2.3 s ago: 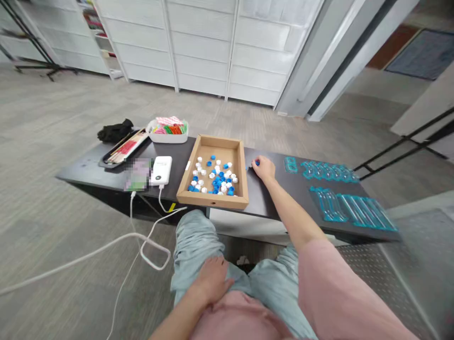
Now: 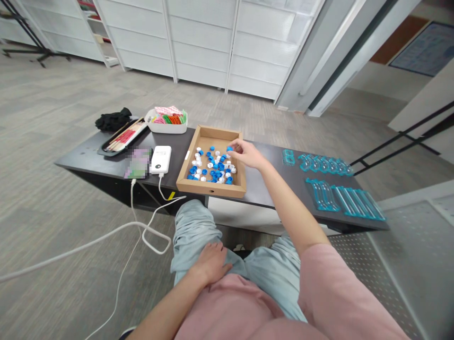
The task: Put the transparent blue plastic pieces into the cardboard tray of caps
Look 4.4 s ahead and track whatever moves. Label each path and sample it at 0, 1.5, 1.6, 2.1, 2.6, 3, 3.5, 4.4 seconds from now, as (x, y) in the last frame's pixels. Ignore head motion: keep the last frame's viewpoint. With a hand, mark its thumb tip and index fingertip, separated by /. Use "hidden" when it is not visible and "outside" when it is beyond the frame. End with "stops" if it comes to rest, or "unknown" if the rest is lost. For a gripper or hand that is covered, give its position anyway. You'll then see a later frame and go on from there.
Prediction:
bunch of curved transparent blue tubes: (322, 195) (322, 195) (322, 195) (321, 192) (307, 191) (291, 185) (242, 149) (215, 135)
right hand: (228, 153)/(228, 148) (225, 168)/(222, 165) (243, 169)/(240, 166) (312, 197)/(318, 187) (306, 206)/(302, 195) (293, 198)/(290, 188) (246, 160)/(243, 148) (218, 141)/(215, 136)

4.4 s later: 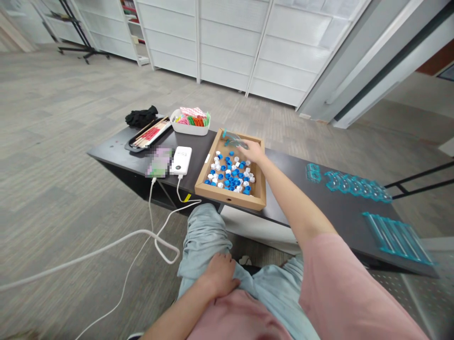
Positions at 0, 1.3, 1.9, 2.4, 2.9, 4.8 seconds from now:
short transparent blue connectors: (314, 173) (300, 167) (249, 146) (243, 147) (250, 149) (250, 149)
branched transparent blue pieces: (337, 182) (337, 182) (337, 182) (337, 182) (337, 182) (289, 175)
right hand: (238, 147)/(235, 141) (298, 173)/(300, 169) (251, 157)/(250, 153) (239, 157)/(236, 148) (303, 176)/(311, 165) (289, 172)/(287, 173)

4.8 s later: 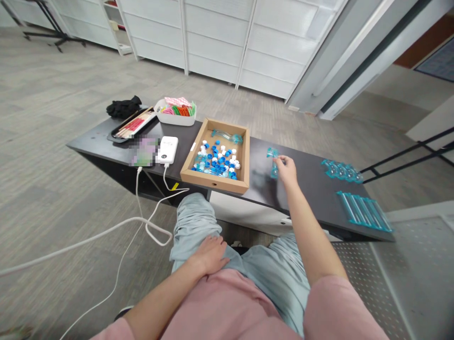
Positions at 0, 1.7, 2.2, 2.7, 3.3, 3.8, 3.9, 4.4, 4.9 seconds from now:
branched transparent blue pieces: (273, 161) (220, 167) (220, 167) (220, 167) hidden hidden hidden hidden hidden
branched transparent blue pieces: (333, 169) (335, 167) (309, 164) (275, 158) (216, 130) (220, 136) (218, 135) (228, 125) (212, 134)
left hand: (228, 259)/(226, 251) (221, 247)/(222, 247) unknown
right hand: (273, 158)/(272, 160) (306, 168)/(323, 163) (303, 169)/(304, 165) (275, 165)/(276, 166) (214, 138)/(219, 131) (221, 146)/(223, 126) (219, 144)/(221, 126) (223, 130)/(228, 123) (214, 138)/(211, 127)

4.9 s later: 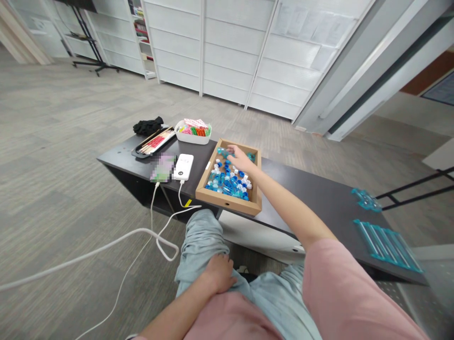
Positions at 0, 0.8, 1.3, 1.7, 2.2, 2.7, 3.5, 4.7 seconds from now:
branched transparent blue pieces: (366, 199) (366, 199) (365, 198) (359, 196) (308, 187) (249, 157) (245, 172) (247, 173)
bunch of straight transparent blue tubes: (387, 246) (387, 246) (387, 246) (387, 246) (387, 246) (387, 246) (387, 246) (338, 219)
left hand: (237, 282)/(231, 267) (233, 275)/(231, 270) (240, 267)/(238, 254) unknown
right hand: (228, 158)/(225, 147) (280, 183)/(277, 181) (355, 203)/(358, 201) (352, 195)/(364, 196) (307, 190)/(312, 186) (249, 163)/(250, 164) (240, 174)/(253, 180) (327, 227)/(323, 223)

